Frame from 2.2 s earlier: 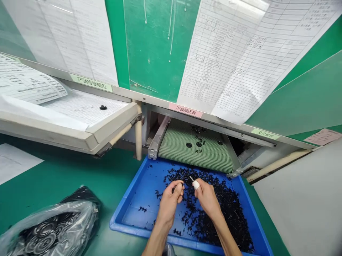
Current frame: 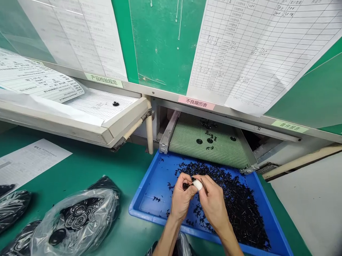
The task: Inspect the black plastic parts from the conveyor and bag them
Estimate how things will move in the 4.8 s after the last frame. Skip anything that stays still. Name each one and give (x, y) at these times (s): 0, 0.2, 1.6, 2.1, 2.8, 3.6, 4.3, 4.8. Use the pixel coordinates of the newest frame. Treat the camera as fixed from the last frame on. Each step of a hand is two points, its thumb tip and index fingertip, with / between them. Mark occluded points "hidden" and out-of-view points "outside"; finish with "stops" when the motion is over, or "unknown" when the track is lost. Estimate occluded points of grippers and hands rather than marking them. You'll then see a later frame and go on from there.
thin white-handled trimming knife: hidden hidden (215, 206) (220, 204) (222, 200) (219, 191) (226, 133) (228, 137)
left hand: (196, 186)/(191, 183) (200, 188)/(192, 184) (202, 184)/(202, 183) (196, 181)/(197, 178) (198, 182)/(201, 180) (197, 179)/(200, 178) (180, 173)/(182, 176) (182, 171)/(185, 173)
right hand: (199, 182)/(191, 178) (201, 183)/(193, 180) (208, 187)/(203, 183) (212, 197)/(201, 185) (212, 193)/(200, 183) (214, 185)/(207, 181) (214, 127)/(210, 124) (216, 128)/(216, 127)

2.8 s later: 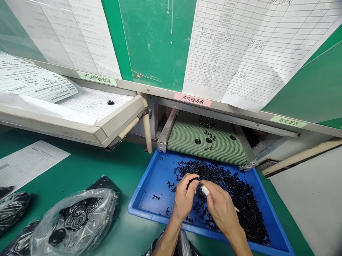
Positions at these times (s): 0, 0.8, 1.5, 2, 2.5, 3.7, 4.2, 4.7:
thin white-handled trimming knife: (220, 197) (217, 188) (228, 131) (232, 136) hidden (214, 203) (212, 189) (214, 211)
handful of small black plastic parts: (189, 183) (190, 181) (180, 182) (181, 180) (182, 180) (181, 180) (182, 181) (179, 199)
left hand: (197, 180)/(200, 178) (195, 177)/(199, 176) (179, 171)/(181, 174) (180, 170)/(184, 171) (191, 175)/(192, 172) (190, 173)/(190, 175) (191, 174)/(189, 176) (187, 173)/(189, 176)
right hand: (211, 191)/(199, 181) (213, 182)/(206, 179) (212, 125)/(209, 122) (215, 125)/(214, 124) (198, 178)/(191, 174) (201, 187)/(194, 181) (213, 189)/(203, 184) unknown

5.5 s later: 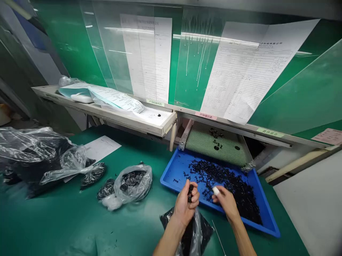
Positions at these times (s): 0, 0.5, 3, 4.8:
handful of small black plastic parts: (190, 193) (190, 227) hidden hidden
stack of black plastic discs: hidden outside (228, 233) hidden
left hand: (189, 179)/(195, 184) (188, 209)/(195, 209) (202, 244)/(208, 242) unknown
right hand: (215, 188)/(213, 188) outside (229, 237)/(228, 227) (211, 169)/(212, 168)

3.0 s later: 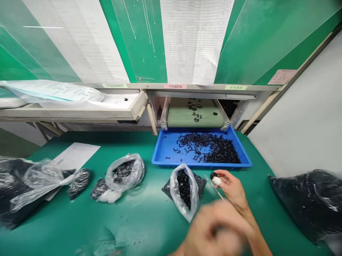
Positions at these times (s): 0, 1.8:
right hand: (214, 178)/(214, 173) (196, 138)/(196, 137)

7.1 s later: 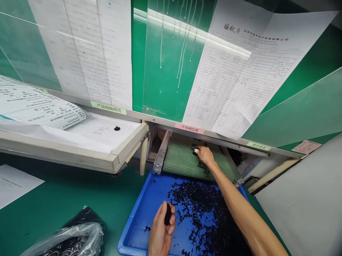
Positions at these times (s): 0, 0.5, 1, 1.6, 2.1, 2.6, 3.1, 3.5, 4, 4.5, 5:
stack of black plastic discs: (168, 213) (170, 216) (169, 216) (168, 217) (171, 217) (172, 215) (176, 217) (174, 217) (176, 215) (178, 218) (177, 218)
black plastic disc: hidden hidden hidden (195, 154) (195, 154) (195, 154) (195, 153) (183, 199) (184, 211) hidden hidden
black plastic disc: hidden hidden hidden (208, 155) (208, 155) (208, 155) (208, 155) (208, 155) (208, 155) (208, 155) (215, 163)
left hand: (168, 203)/(170, 206) (171, 205)/(172, 201) (167, 202)/(170, 200) (163, 202)/(171, 202) (179, 207)/(179, 214) (180, 207)/(179, 206) (175, 204)/(178, 207) (177, 205)/(180, 203) (185, 209)/(184, 205) (180, 206)/(181, 206) (180, 206)/(180, 207)
right hand: (196, 150)/(196, 150) (205, 155)/(200, 151) (208, 159)/(203, 155) (190, 189)/(188, 188) (188, 216)/(180, 217) (191, 201)/(185, 202) (197, 154)/(194, 153) (188, 199)/(181, 195) (189, 208)/(182, 209) (208, 154)/(209, 153) (217, 162)/(214, 159)

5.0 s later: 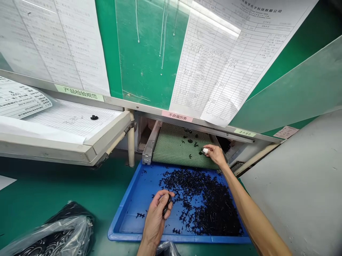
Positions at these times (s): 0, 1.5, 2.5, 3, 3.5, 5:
stack of black plastic discs: (167, 204) (165, 204) (166, 210) (163, 210) (161, 211) (168, 204)
left hand: (169, 193)/(169, 193) (166, 192)/(168, 190) (158, 197)/(162, 195) unknown
right hand: (206, 150)/(203, 148) (195, 152)/(190, 147) unknown

